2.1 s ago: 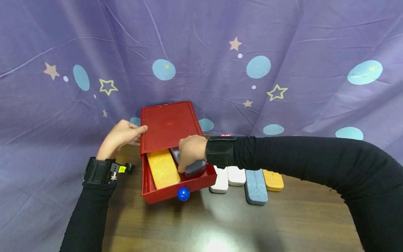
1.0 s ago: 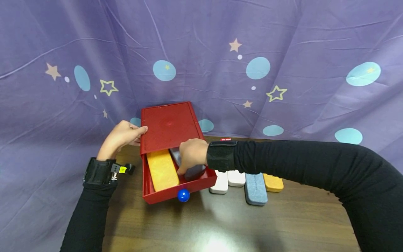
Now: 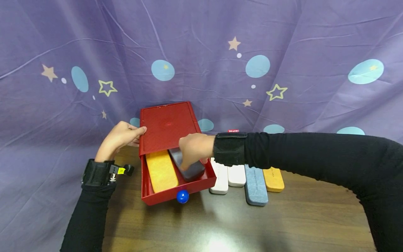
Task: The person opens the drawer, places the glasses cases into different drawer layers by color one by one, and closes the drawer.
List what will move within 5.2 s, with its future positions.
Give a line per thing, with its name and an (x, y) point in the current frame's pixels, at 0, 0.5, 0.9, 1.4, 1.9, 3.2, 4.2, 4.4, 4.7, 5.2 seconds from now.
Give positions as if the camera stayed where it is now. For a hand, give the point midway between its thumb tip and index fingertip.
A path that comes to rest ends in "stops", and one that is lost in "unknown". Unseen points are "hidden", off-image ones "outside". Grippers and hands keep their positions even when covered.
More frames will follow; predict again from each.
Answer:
right hand: (189, 166) (196, 170) (201, 171) (203, 174) (198, 183) (186, 219) (184, 210) (184, 208) (182, 207) (180, 200)

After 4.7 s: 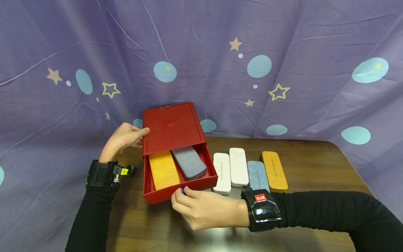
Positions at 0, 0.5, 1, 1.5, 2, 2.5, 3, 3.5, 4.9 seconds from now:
red drawer with blue knob: (180, 176) (178, 173) (178, 165) (176, 159) (175, 156) stops
right hand: (184, 207) (182, 200) (181, 183) (177, 172) (176, 167) (175, 164) (177, 163) (177, 163) (198, 175)

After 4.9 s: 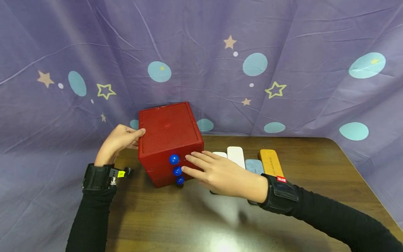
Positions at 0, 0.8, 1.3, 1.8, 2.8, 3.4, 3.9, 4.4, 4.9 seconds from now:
red drawer with blue knob: (175, 169) (175, 169) (175, 169) (174, 168) (174, 168) (174, 168) (175, 171) (177, 176) (178, 180)
right hand: (194, 175) (185, 179) (179, 178) (178, 178) (177, 176) (176, 177) (178, 181) (180, 194) (183, 204)

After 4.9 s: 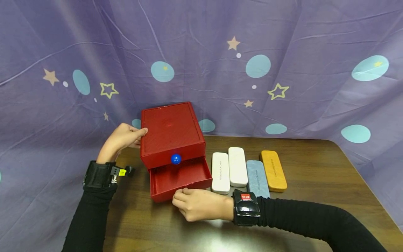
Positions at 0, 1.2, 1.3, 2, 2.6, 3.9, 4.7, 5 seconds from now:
red drawer with blue knob: (180, 180) (183, 188) stops
right hand: (184, 204) (189, 230) (190, 232) (189, 232) (189, 234) (202, 203) (255, 153) (271, 156)

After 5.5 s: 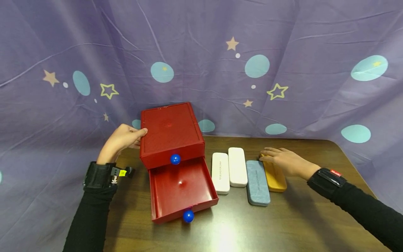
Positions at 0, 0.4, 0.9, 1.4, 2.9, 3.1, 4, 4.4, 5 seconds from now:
yellow glasses case with lettering: (274, 172) (273, 172) (274, 172) (278, 175) (289, 183) (290, 183) (291, 184) (287, 174) (269, 152)
right hand: (275, 163) (276, 163) (276, 163) (282, 169) (301, 181) (303, 184) (313, 194) (302, 183) (282, 157)

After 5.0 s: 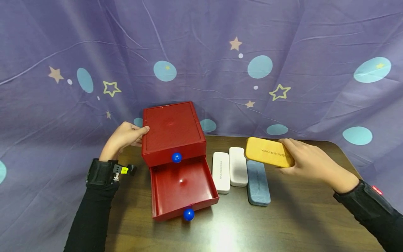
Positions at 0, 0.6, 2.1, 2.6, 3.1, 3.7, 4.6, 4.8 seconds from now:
yellow glasses case with lettering: (271, 153) (247, 149) (200, 177) (196, 175) (190, 174) (186, 175) (182, 178) (181, 177)
right hand: (284, 158) (258, 154) (216, 179) (209, 179) (201, 179) (198, 180) (193, 183) (192, 183)

